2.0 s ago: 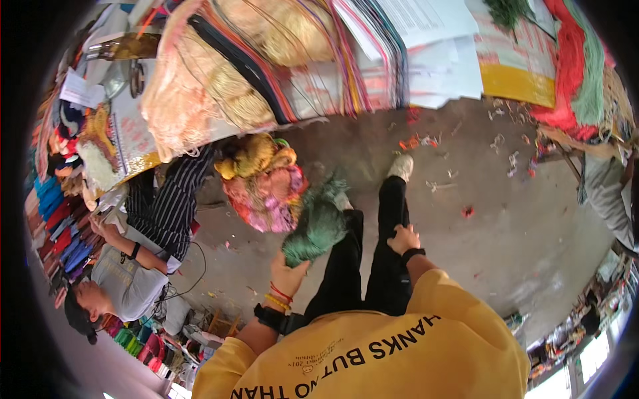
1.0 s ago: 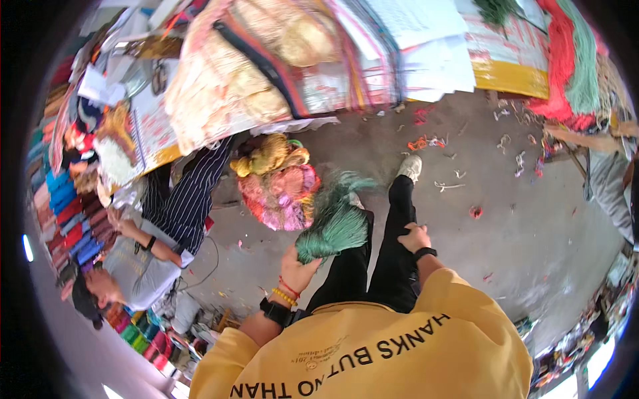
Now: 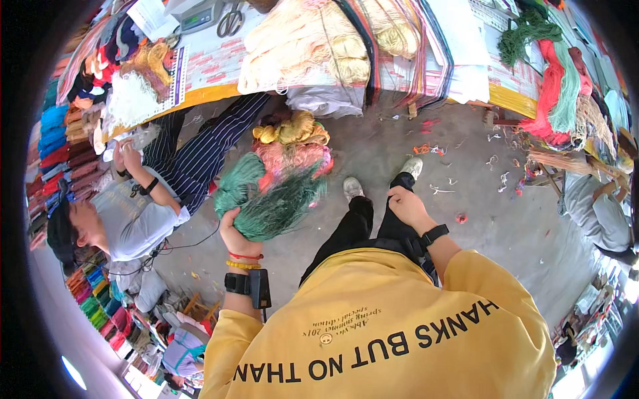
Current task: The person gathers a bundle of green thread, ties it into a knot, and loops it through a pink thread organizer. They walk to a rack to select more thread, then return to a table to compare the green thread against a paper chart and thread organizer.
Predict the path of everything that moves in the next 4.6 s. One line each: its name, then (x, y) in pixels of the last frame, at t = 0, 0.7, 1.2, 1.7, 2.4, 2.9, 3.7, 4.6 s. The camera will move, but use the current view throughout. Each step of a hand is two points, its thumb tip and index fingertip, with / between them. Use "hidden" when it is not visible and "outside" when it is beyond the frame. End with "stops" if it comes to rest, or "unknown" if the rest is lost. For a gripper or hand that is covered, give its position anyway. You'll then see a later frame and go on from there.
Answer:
dark green thread bundle: (260, 202) (174, 251) (147, 345) (158, 344) (134, 281) (142, 222) (173, 187) (157, 307)
left hand: (237, 209)/(242, 194) (144, 273)/(140, 245) unknown
right hand: (393, 198)/(391, 193) (360, 147)/(356, 136) (303, 184)/(287, 155) (346, 179)/(346, 174) (491, 193)/(487, 188) (523, 171)/(520, 177) (558, 173)/(555, 185) (538, 203)/(535, 209)

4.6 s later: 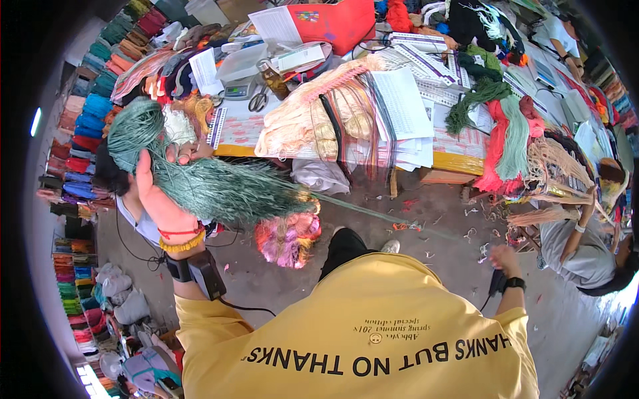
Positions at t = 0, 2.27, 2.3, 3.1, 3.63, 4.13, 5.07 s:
dark green thread bundle: (195, 180) (211, 174) (215, 175) (364, 144) (379, 156) (398, 145) (404, 171)
left hand: (146, 152)/(165, 131) (172, 157)/(186, 150) (176, 157)/(190, 149) (360, 173)/(354, 153) (371, 171)/(364, 157) (403, 191)/(402, 164) (390, 173)/(385, 151)
right hand: (492, 248)/(491, 254) (425, 175)/(426, 177) (429, 175)/(430, 177) (377, 162)/(389, 111) (436, 153)/(445, 139) (413, 157)/(410, 147) (422, 159)/(405, 170)

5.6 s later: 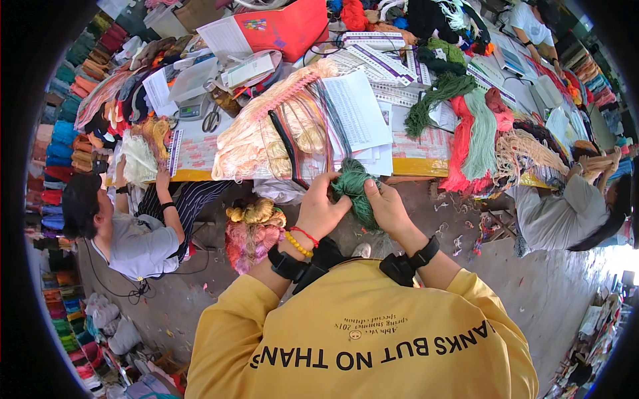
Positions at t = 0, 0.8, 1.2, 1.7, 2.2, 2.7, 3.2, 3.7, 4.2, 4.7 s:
dark green thread bundle: (354, 187) (348, 190) (339, 193) (334, 182) (337, 180) (343, 157) (355, 156) (318, 129) (181, 228) (159, 285)
left hand: (344, 198)/(338, 177) (339, 192)/(337, 170) (326, 188)/(324, 177) (316, 168)/(325, 157) (325, 174)/(324, 142) (333, 134)/(344, 105) (365, 122)/(394, 89) (302, 185)/(322, 135) (128, 292)/(161, 308) (66, 224)/(79, 230)
right hand: (368, 181)/(360, 193) (357, 195)/(355, 172) (352, 194)/(350, 174) (360, 186)/(355, 167) (357, 172)/(356, 160) (366, 166)/(363, 141) (368, 149)/(368, 104) (354, 111)/(344, 108) (267, 135)/(278, 147) (162, 284)/(163, 265)

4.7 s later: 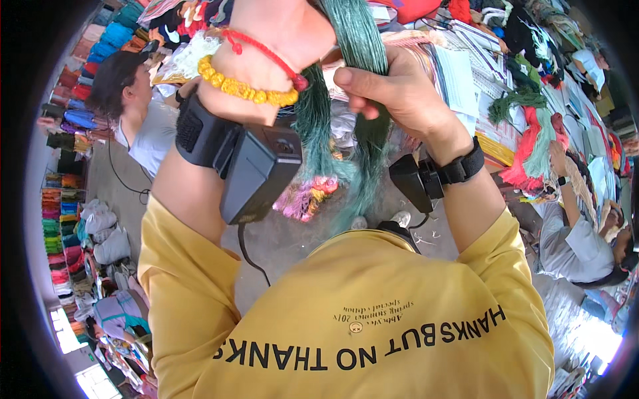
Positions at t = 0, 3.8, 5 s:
dark green thread bundle: (354, 70) (186, 104) (363, 146)
right hand: (346, 77)/(338, 71) (466, 194)/(462, 196) (587, 102)/(559, 97)

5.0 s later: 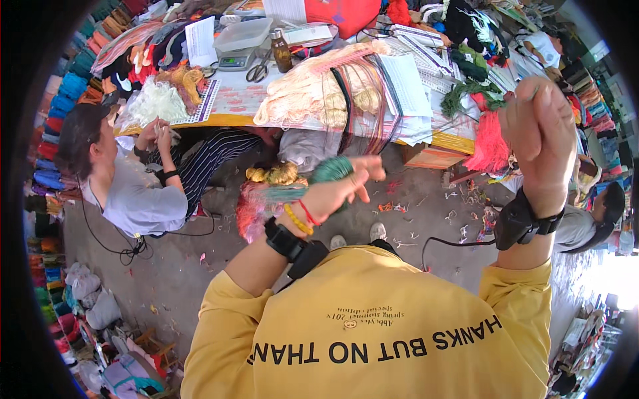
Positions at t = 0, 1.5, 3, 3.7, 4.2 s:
dark green thread bundle: (327, 175) (289, 183) (226, 165) (312, 188) (334, 196)
thin green thread strand: hidden (344, 170) hidden (334, 170) (362, 187)
left hand: (365, 170)/(375, 168) (320, 179)/(322, 183) (181, 104)/(200, 98) (286, 138)/(325, 148) (357, 180)/(377, 177)
right hand: (537, 91)/(509, 94) (364, 163)/(361, 166) (543, 190)/(542, 186) (349, 183)/(340, 181) (360, 195)/(358, 193)

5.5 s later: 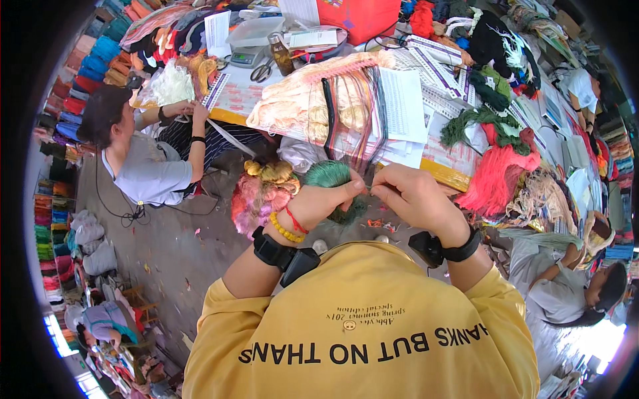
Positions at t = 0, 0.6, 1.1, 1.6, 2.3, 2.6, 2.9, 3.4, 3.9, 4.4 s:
dark green thread bundle: (330, 182) (317, 179) (276, 137) (289, 117) (297, 121) (295, 116) (295, 116) (298, 119) (290, 122) (286, 109)
thin green thread strand: (368, 188) (422, 119) (402, 77) (348, 70) (326, 84) (317, 90) (317, 91) (318, 92) (316, 102) (311, 92)
left hand: (363, 181)/(361, 194) (321, 165)/(325, 167) (273, 123)/(279, 123) (302, 104)/(308, 104) (314, 96)/(318, 100) (314, 92)/(317, 94) (313, 92)/(317, 91) (316, 93)/(321, 93) (306, 105)/(309, 106) (297, 94)/(301, 95)
right hand: (378, 187)/(382, 185) (525, 77)/(523, 81) (545, 41)/(541, 39) (397, 38)/(395, 37) (322, 82)/(320, 82) (319, 85)/(318, 86) (318, 86)/(319, 87) stops

